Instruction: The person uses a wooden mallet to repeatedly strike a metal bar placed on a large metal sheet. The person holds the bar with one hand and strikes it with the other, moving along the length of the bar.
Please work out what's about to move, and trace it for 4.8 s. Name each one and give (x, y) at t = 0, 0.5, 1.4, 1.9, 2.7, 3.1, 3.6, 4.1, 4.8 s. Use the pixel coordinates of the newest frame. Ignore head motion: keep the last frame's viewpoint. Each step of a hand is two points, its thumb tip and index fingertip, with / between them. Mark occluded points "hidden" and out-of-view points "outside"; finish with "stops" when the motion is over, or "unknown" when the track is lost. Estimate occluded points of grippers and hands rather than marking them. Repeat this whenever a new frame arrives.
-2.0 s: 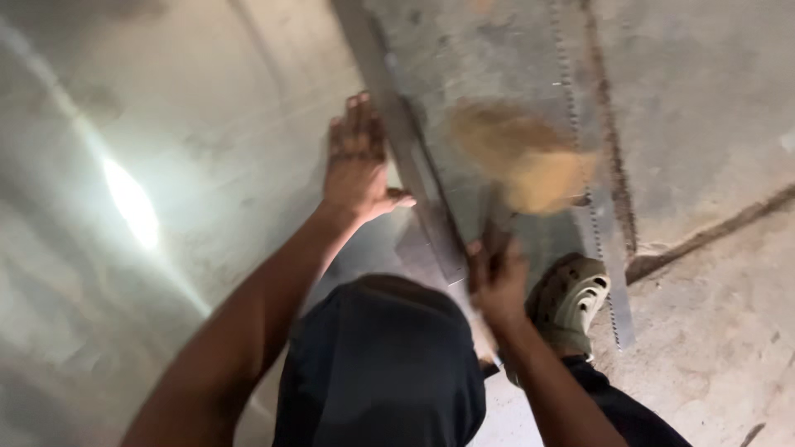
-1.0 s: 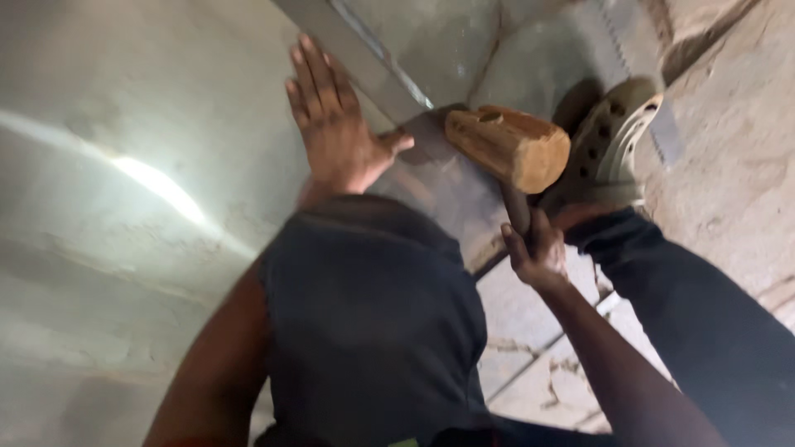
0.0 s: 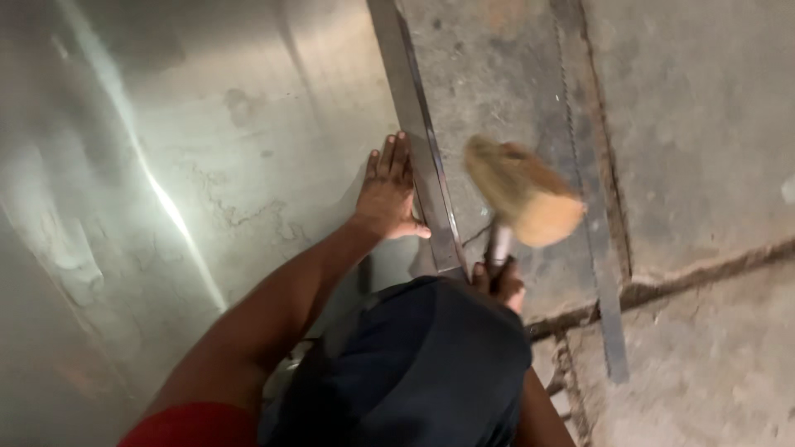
wooden mallet: (522, 199) (540, 87) (474, 12) outside (506, 112) (505, 209) (526, 189) (535, 183) (534, 181)
flat steel bar: (404, 99) (404, 99) (404, 99) (404, 99) (404, 99) (404, 99) (404, 99) (404, 99) (374, 105)
left hand: (425, 238)/(409, 149) (421, 225)/(404, 136) (411, 160)/(389, 52) (412, 163)/(390, 57) (408, 170)/(372, 81) (435, 244)/(377, 180) (394, 256)/(372, 221) (488, 231)/(496, 182) (394, 193)/(370, 149)
right hand: (481, 252)/(489, 249) (489, 197)/(492, 204) (452, 125)/(463, 131) (444, 97)/(459, 106) (517, 199)/(528, 206) (507, 279)/(507, 280) (514, 252)/(506, 263) (531, 249)/(520, 265) (524, 246)/(514, 257)

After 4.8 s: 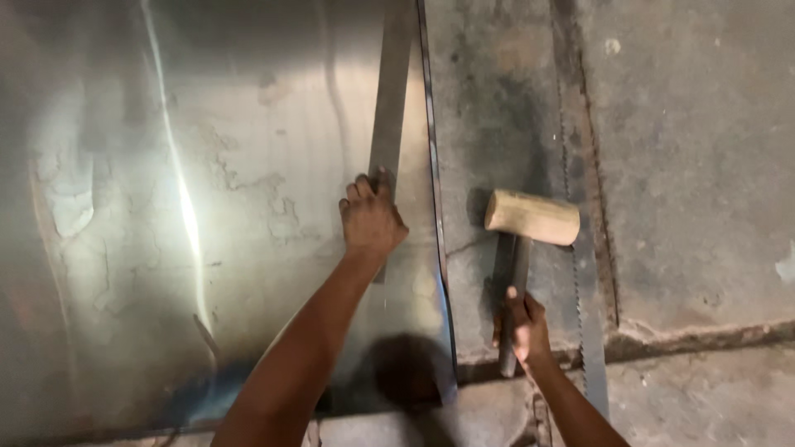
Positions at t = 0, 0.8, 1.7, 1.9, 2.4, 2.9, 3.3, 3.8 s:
wooden mallet: (529, 227) (519, 220) (554, 278) (609, 247) (520, 229) (572, 208) (515, 247) (550, 288)
flat steel bar: (389, 124) (417, 231) (447, 178) stops
left hand: (393, 211)/(378, 165) (411, 328)/(401, 262) (439, 326)/(426, 236) (453, 280)/(435, 194) (448, 289)/(435, 198) stops
right hand: (512, 290)/(501, 302) (500, 281)/(492, 296) (529, 357)/(527, 351) (550, 337)/(558, 326) (500, 316)/(501, 305) (514, 291)/(522, 279) (503, 337)/(498, 324) (541, 371)/(522, 372)

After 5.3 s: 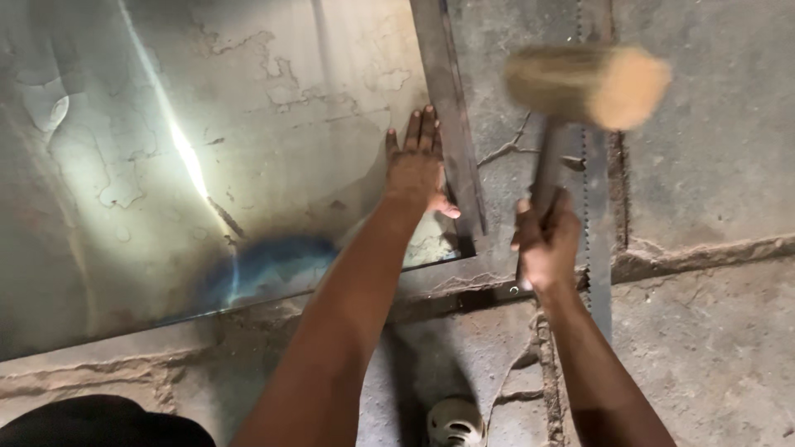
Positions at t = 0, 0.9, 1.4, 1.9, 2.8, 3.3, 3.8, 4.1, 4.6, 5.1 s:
wooden mallet: (579, 99) (596, 183) (601, 202) (588, 258) (618, 122) (602, 162) (583, 221) (399, 425) (383, 419) (374, 422)
flat steel bar: (442, 89) (442, 89) (442, 89) (425, 86) (259, 135) (322, 74) (283, 135) (269, 152) (302, 136) (317, 274)
left hand: (453, 220)/(435, 123) (510, 171)/(498, 111) (433, 184)/(399, 143) (447, 195)/(405, 145) (368, 104)/(345, 51) (378, 122)/(359, 77) (375, 119)/(354, 64) (392, 112)/(372, 63) (291, 170)/(313, 103) (288, 282)/(352, 254)
right hand: (522, 204)/(525, 198) (553, 245)/(540, 249) (568, 271)/(580, 245) (564, 334)/(579, 311) (582, 193)/(624, 176) (587, 211)/(616, 197) (526, 262)/(545, 280) (326, 413)/(332, 439) (304, 388)/(327, 422) (250, 408)/(278, 439)

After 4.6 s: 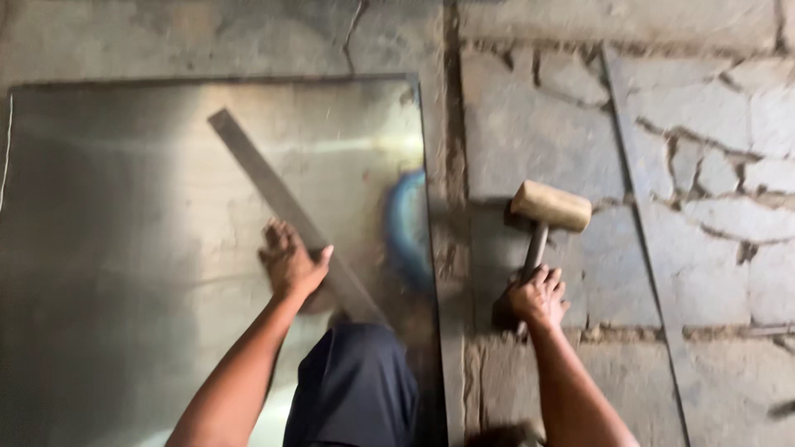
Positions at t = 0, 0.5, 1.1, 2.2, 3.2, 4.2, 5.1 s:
wooden mallet: (548, 214) (548, 219) (543, 239) (596, 384) (618, 254) (480, 167) (510, 72)
flat steel bar: (302, 227) (413, 234) (424, 231) stops
left hand: (328, 249)/(279, 221) (418, 266)/(403, 209) (416, 269)/(404, 198) (413, 279)/(403, 196) (414, 285)/(407, 198) (411, 241)/(407, 150) (410, 250)/(405, 161)
right hand: (514, 278)/(547, 264) (524, 325)/(554, 306) (514, 326)/(504, 333) outside (508, 338)/(511, 327) (452, 245)/(452, 249) (464, 139)/(464, 137)

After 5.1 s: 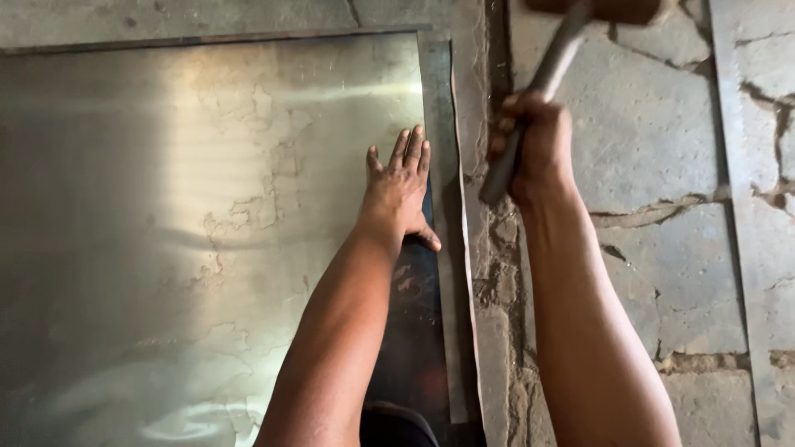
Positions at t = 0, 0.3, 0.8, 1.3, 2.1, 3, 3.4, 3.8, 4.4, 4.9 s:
wooden mallet: (586, 12) (526, 19) (502, 159) (551, 94) (508, 27) (505, 211) (549, 244) (611, 359) (558, 408) outside
left hand: (434, 249)/(424, 137) (435, 252)/(425, 140) (433, 253)/(426, 141) (435, 256)/(427, 140) (436, 252)/(427, 140) (434, 250)/(422, 145) (440, 302)/(432, 207) (445, 301)/(438, 203) (441, 298)/(434, 201) (448, 340)/(438, 240)
right hand: (510, 112)/(510, 109) (479, 146)/(486, 140) (483, 265)/(492, 257) (481, 200)/(492, 194) (472, 127)/(484, 121) (485, 324)/(492, 304) (493, 358)/(501, 354) (516, 423)/(523, 420) outside outside

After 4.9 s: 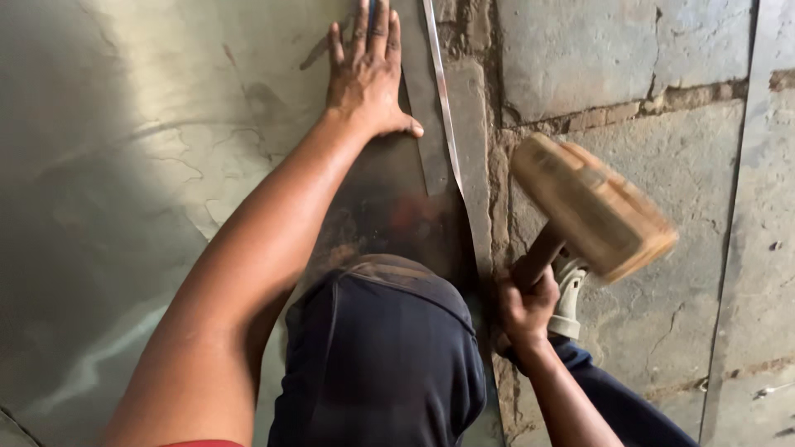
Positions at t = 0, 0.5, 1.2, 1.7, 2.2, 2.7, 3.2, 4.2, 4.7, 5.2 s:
wooden mallet: (586, 214) (536, 172) (559, 77) (598, 93) (595, 97) (614, 144) (657, 298) (611, 287) (589, 133) (593, 49)
flat steel bar: (414, 37) (414, 37) (414, 37) (414, 37) outside outside (295, 67) outside outside (292, 91)
left hand: (420, 128)/outside (418, 138)/(389, 10) (421, 129)/(389, 1) (537, 96)/(558, 12) (380, 135)/(376, 73) (332, 136)/(329, 91) (323, 137)/(319, 92) (328, 178)/(313, 136) (329, 178)/(320, 132) (438, 255)/(394, 254)
right hand: (509, 270)/(516, 265) (489, 251)/(500, 255) (499, 184)/(507, 182) (534, 173)/(533, 174) (526, 168)/(523, 177) (597, 239)/(609, 225) (647, 365)/(664, 355) (619, 371)/(638, 349) (585, 209)/(611, 170) (578, 154)/(600, 116)

